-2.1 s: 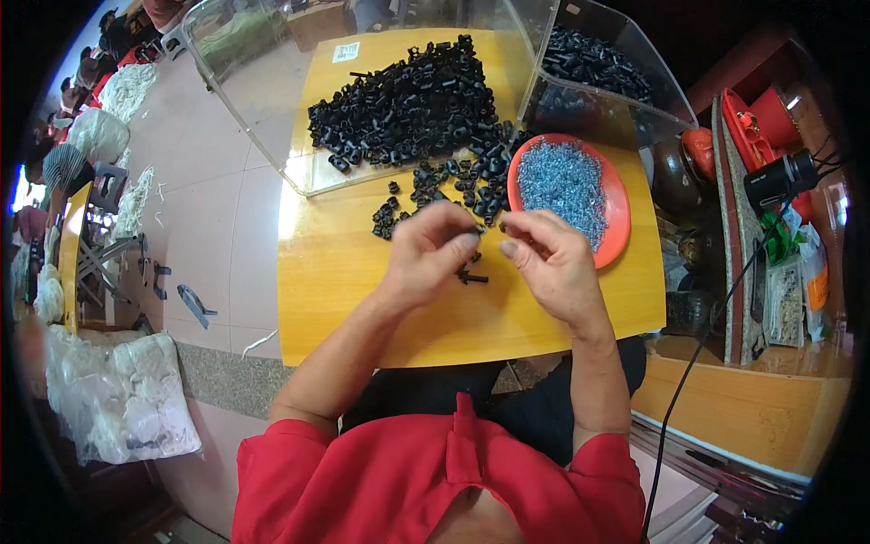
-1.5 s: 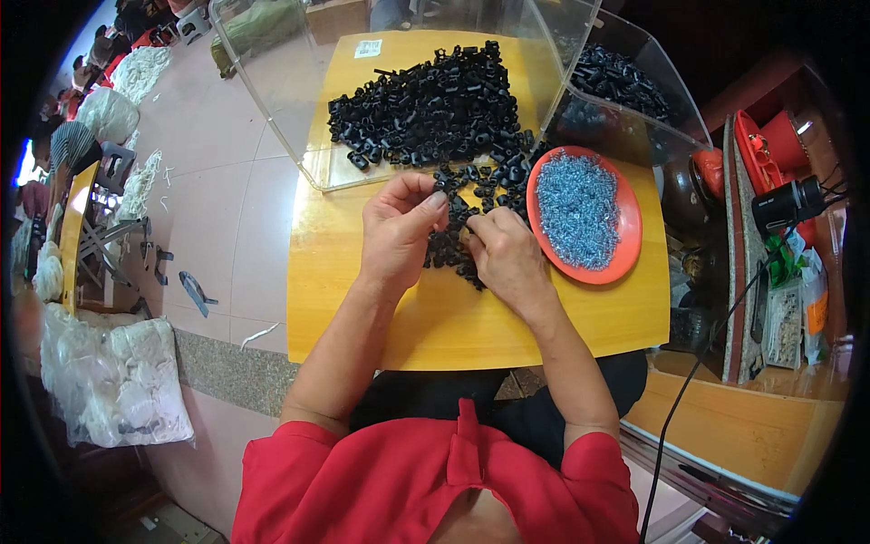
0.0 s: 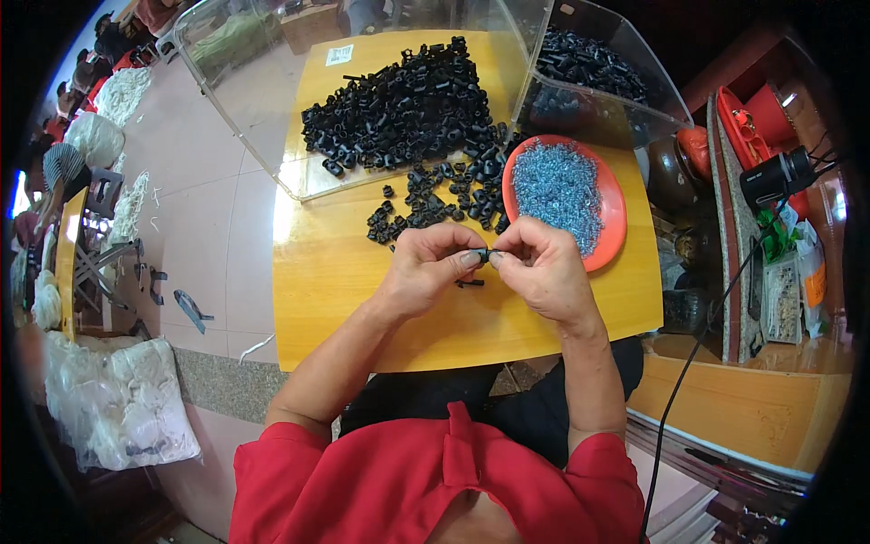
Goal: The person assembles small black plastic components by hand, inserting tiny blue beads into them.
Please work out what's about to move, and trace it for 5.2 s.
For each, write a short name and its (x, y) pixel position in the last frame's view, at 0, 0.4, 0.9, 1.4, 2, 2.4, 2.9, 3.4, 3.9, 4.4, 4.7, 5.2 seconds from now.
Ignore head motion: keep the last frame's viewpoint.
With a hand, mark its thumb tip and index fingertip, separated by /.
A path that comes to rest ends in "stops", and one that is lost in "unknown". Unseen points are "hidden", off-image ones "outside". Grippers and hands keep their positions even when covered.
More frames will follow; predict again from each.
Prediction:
red plate of blue beads: (564, 203) (564, 203) (564, 203) (564, 203) (564, 203) (564, 203) (564, 203) (564, 203) (564, 203) (564, 203) (564, 203) (591, 220)
left hand: (478, 256)/(483, 253) (470, 252)/(475, 249) (475, 264)/(479, 259) (480, 248)/(483, 228) (484, 265)/(485, 244) (518, 324)/(528, 303) unknown
right hand: (495, 256)/(497, 253) (485, 259)/(487, 255) (483, 266)/(488, 261) (503, 250)/(504, 248) (577, 220)/(572, 214) (516, 299)/(517, 293) (507, 295)/(508, 294) (506, 297)/(509, 293) (508, 303)/(511, 299) (528, 303)/(531, 295) (615, 242)/(638, 234) (625, 239)/(624, 231)

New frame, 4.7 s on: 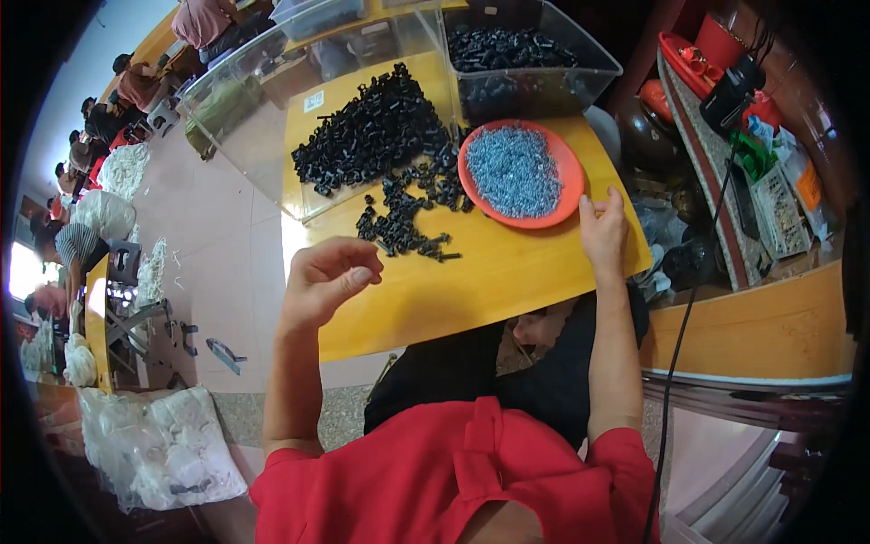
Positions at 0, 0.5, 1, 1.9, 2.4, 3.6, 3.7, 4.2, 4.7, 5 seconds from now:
red plate of blue beads: (521, 173) (548, 182) (564, 189) (565, 190) (564, 192) (525, 182) (521, 182) (507, 181) stops
left hand: (367, 273)/(371, 250) (416, 251)/(415, 239) (495, 185)/(499, 162) (487, 158)/(478, 143) (475, 178)/(472, 168) (462, 213)/(467, 189) (450, 211)/(455, 188) (385, 225)/(379, 201) (422, 208)/(419, 196) (419, 208)/(420, 202)
right hand: (582, 199)/(604, 187) (595, 196)/(594, 190) (609, 204)/(609, 198) (608, 205)/(606, 199) (608, 204)/(606, 198) (573, 197)/(573, 191) (569, 196)/(569, 189) (558, 195)/(559, 188) (571, 196)/(583, 187) (565, 198)/(569, 184)

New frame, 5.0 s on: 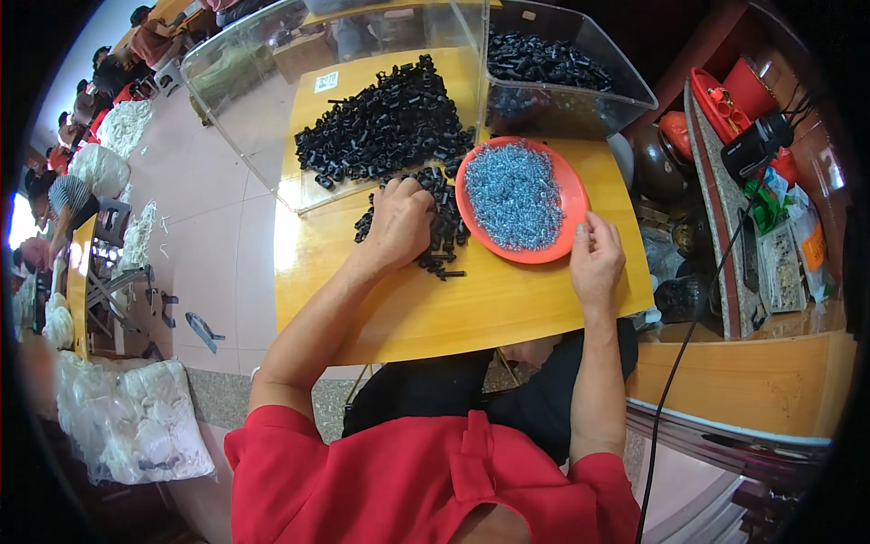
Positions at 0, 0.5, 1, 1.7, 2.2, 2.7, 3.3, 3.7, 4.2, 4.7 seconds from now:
black plastic housing: hidden (404, 182) (414, 199) (434, 211) (448, 223) (455, 228) (371, 171) (365, 169) (396, 182) (401, 182)
left hand: (425, 214)/(427, 207) (407, 187)/(411, 184) (408, 200)/(415, 190) (429, 210)/(437, 201) (440, 222)/(447, 212) (449, 228)/(455, 219) (360, 177)/(365, 162) (351, 174)/(358, 163) (384, 185)/(390, 174) (388, 187)/(393, 177)
right hand: (579, 226)/(585, 213) (514, 219)/(506, 210) (517, 219)/(511, 211) (513, 198)/(507, 195) (476, 221)/(474, 214) (458, 228)/(464, 214) (466, 261)/(459, 253) (449, 266)/(440, 260) (453, 263)/(446, 259) (457, 267)/(446, 262)

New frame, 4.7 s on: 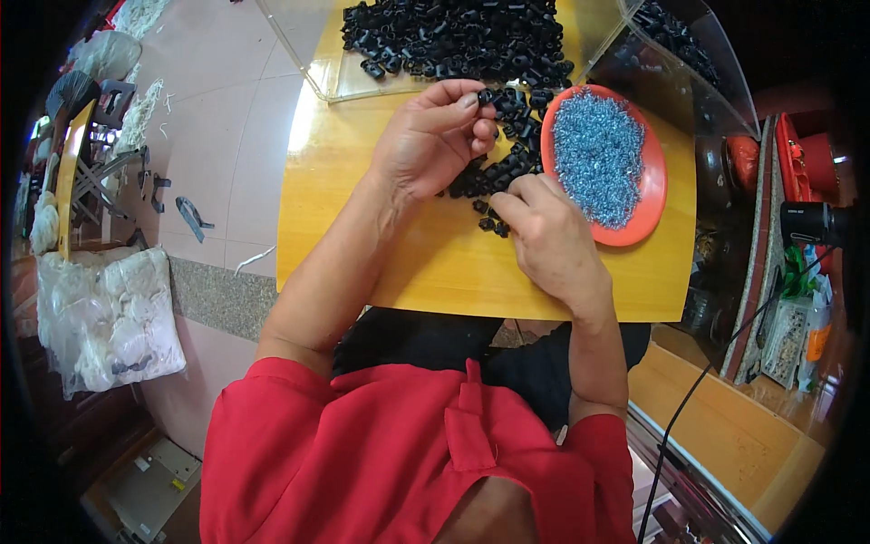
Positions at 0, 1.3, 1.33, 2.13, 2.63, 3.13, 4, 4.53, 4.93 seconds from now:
black plastic housing: (485, 97) (537, 171) (538, 171) (535, 186) (535, 184) (535, 187) (539, 187) (547, 202) (542, 203)
black plastic plunger: hidden (556, 179) (556, 179) (546, 189) (542, 186) (544, 189) (548, 188) (555, 203) (549, 205)
left hand: (467, 97)/(476, 87) (525, 170)/(537, 158) (525, 171)/(537, 160) (530, 188)/(538, 181) (526, 179)/(534, 174) (526, 183)/(536, 177) (533, 189)/(538, 182) (535, 204)/(543, 195) (531, 199)/(542, 190)
right hand: (519, 218)/(508, 208) (563, 182)/(561, 171) (561, 182)/(559, 171) (547, 192)/(554, 191) (546, 191)/(549, 188) (546, 192)/(541, 183) (552, 188)/(549, 181) (556, 206)/(556, 187) (552, 203)/(550, 188)

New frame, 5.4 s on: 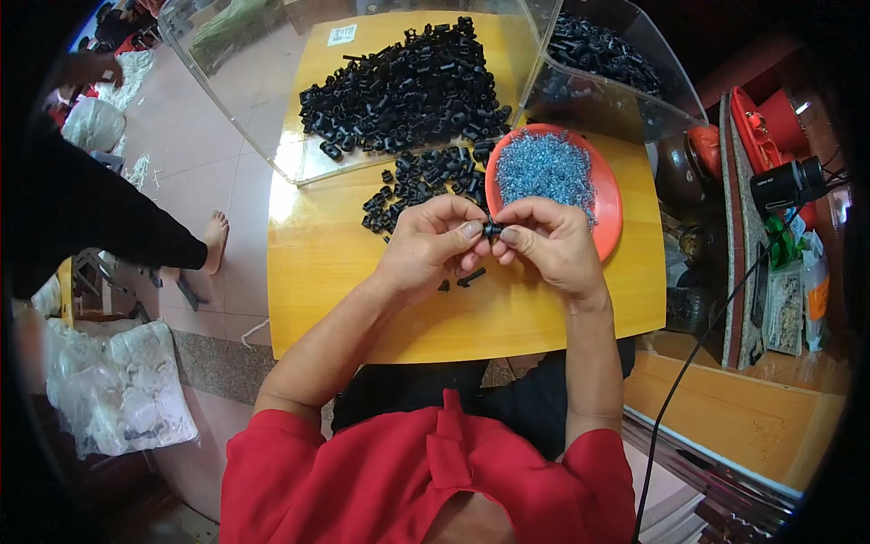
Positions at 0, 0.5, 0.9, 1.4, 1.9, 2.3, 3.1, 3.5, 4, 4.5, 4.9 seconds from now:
left hand: (479, 225)/(482, 217) (472, 217)/(479, 216) (474, 220)/(481, 219) (481, 230)/(486, 233) (474, 231)/(476, 230) (483, 238)/(485, 241) (453, 196)/(452, 180) (433, 196)/(433, 179) (432, 227)/(443, 218) (441, 225)/(453, 210) (438, 230)/(459, 215)
right hand: (499, 229)/(496, 221) (501, 224)/(496, 214) (504, 230)/(498, 220) (497, 239)/(497, 237) (485, 238)/(483, 236) (498, 251)/(490, 238) (639, 63)/(617, 65) (549, 212)/(552, 203) (549, 221)/(554, 212) (530, 223)/(525, 208) (536, 222)/(531, 215)

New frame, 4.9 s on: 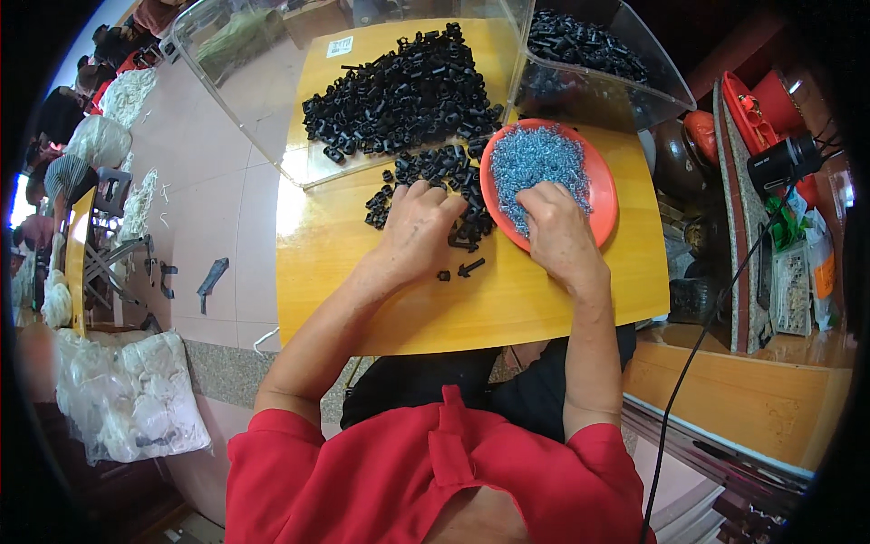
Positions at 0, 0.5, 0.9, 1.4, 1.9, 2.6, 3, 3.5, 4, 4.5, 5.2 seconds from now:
black plastic housing: hidden hidden hidden (455, 211) (459, 222) (472, 233) (470, 239) (422, 193) (435, 202) (469, 236) (469, 244)
black plastic plunger: (443, 275) (443, 275) (443, 275) (443, 275) (443, 275) (443, 275) (443, 275) (443, 275) (463, 254) (488, 230) (474, 244)
left hand: (438, 225)/(457, 210) (435, 228)/(449, 217) (444, 231)/(450, 224) (454, 225)/(462, 200) (443, 218)/(449, 207) (472, 242)/(473, 221) (473, 248)/(466, 233) (429, 200)/(424, 189) (434, 208)/(433, 197) (457, 238)/(466, 225) (465, 247)/(474, 234)
right hand: (531, 213)/(526, 206) (546, 199)/(541, 189) (545, 196)/(542, 190) (519, 212)/(519, 205) (480, 232)/(480, 223) (484, 226)/(483, 221) (484, 240)/(481, 229) (461, 281)/(459, 277) (454, 276)/(451, 266) (497, 236)/(492, 224) (481, 247)/(480, 243)

